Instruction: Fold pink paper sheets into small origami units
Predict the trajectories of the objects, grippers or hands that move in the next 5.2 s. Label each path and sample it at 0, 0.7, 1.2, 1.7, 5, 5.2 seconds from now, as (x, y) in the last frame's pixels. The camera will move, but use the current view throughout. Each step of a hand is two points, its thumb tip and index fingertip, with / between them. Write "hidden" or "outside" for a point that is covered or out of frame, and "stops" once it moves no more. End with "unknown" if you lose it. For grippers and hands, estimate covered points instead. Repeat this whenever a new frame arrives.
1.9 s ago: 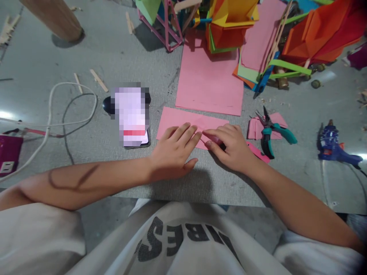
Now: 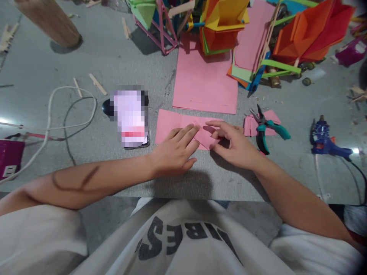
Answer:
folded pink paper strip: (192, 127) (190, 127) (190, 128) (189, 129) (172, 153) (182, 150)
white charging cable: (48, 128) (48, 128) (48, 128) (48, 128) (2, 147) (13, 138)
left hand: (192, 156)/(195, 144) (190, 157)/(203, 138) (191, 157)/(202, 137) (191, 157)/(201, 137) (88, 173)/(102, 161) (124, 160)/(132, 153)
right hand: (210, 145)/(203, 126) (207, 147)/(204, 128) (214, 153)/(208, 155) (211, 157)/(209, 156) (158, 143)/(149, 147) (168, 143)/(169, 146)

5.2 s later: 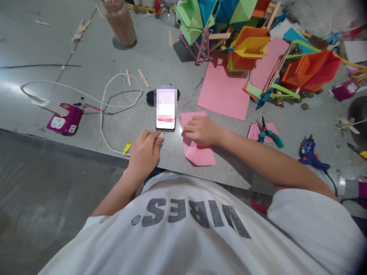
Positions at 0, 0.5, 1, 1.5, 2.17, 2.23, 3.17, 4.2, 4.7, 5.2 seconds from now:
smartphone: (166, 109) (166, 109) (164, 109) (163, 111) (164, 115) (166, 113) (173, 124) (202, 137) (201, 138) (209, 153)
left hand: (157, 138)/(161, 135) (161, 138)/(160, 138) (160, 137)/(159, 139) (157, 136)/(155, 137) (155, 137)/(153, 138) (154, 138)/(151, 139) unknown
right hand: (187, 134)/(186, 137) (175, 123)/(157, 113) (160, 130)/(150, 129) (165, 121)/(154, 121) (162, 123)/(153, 124) (163, 123)/(154, 124) (184, 142)/(166, 146) (209, 144)/(205, 125) (210, 145)/(200, 130) (221, 140)/(213, 157)

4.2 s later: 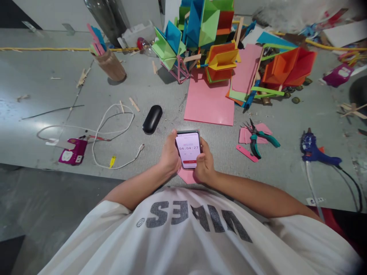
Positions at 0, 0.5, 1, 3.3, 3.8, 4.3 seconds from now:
smartphone: (189, 150) (187, 152) (192, 167) (168, 155) (181, 139) (188, 130)
white charging cable: (97, 132) (97, 132) (97, 132) (97, 132) (95, 134) (108, 137)
clear phone case: hidden hidden (193, 151) (175, 155) (166, 146) (166, 146)
left hand: (176, 122)/(186, 136) (176, 125)/(174, 142) (185, 140)/(180, 156) (137, 122)/(160, 129) (147, 148)/(144, 143) (180, 160)/(176, 151)
right hand: (196, 155)/(193, 137) (195, 157)/(189, 143) (201, 153)/(202, 168) (176, 142)/(169, 153) (195, 122)/(172, 135) (200, 118)/(180, 123)

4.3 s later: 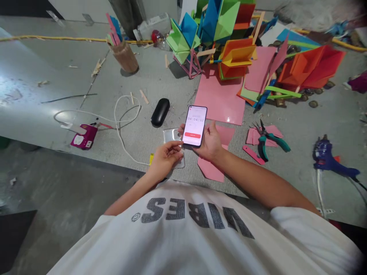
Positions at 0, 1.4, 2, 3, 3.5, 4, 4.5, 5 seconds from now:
smartphone: (194, 126) (200, 122) (200, 123) (196, 124) (169, 133) (173, 134) (169, 129) (169, 122)
clear phone case: (173, 143) (173, 143) (173, 143) (173, 143) (172, 165) (182, 146) (177, 131) hidden
left hand: (184, 155)/(181, 146) (194, 148)/(183, 135) (193, 148)/(183, 136) (195, 151)/(184, 131) (170, 158)/(155, 134) (166, 155)/(158, 141) (167, 144)/(159, 132) (175, 137)/(173, 120)
right hand: (208, 115)/(187, 118) (210, 115)/(193, 113) (209, 115)/(193, 111) (202, 117)/(187, 115) (179, 164)/(168, 154) (175, 147)/(180, 134) (180, 146)/(177, 137) (180, 188)/(188, 179)

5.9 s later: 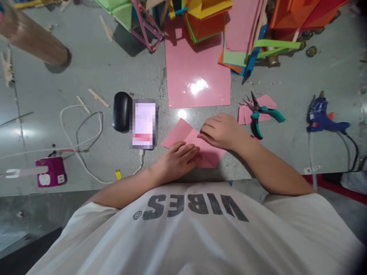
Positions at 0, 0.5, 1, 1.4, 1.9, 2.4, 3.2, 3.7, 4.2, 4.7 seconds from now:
folded pink paper strip: (195, 145) (192, 150) (204, 155) (207, 169) (205, 149) (200, 151) (201, 162) (200, 152) (200, 148) (199, 154)
left hand: (192, 159)/(199, 161) (191, 148)/(195, 141) (185, 138)/(181, 137) (196, 147)/(184, 137) (186, 142)/(182, 145) (181, 148)/(186, 121) (183, 152)/(188, 152) (189, 146)/(193, 140) (191, 147)/(194, 141) (194, 149)/(194, 144)
right hand: (198, 133)/(203, 134) (204, 153)/(210, 147) (195, 144)/(207, 101) (205, 145)/(204, 118) (196, 146)/(193, 146) (195, 156)/(189, 151) (197, 164)/(191, 159) (197, 149)/(190, 145) (201, 139)/(196, 135) (199, 146)/(199, 138)

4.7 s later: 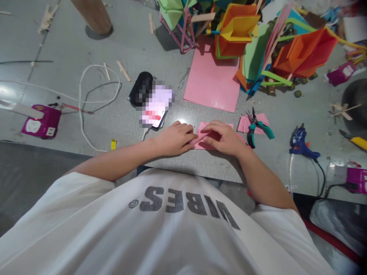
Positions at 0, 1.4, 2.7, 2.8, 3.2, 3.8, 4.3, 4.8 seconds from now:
right hand: (200, 139)/(201, 134) (198, 137)/(197, 128) (197, 138)/(200, 135) (196, 141)/(197, 136) (195, 139)/(194, 128) (195, 136)/(203, 138) (194, 135)/(206, 138) (193, 133)/(206, 137)

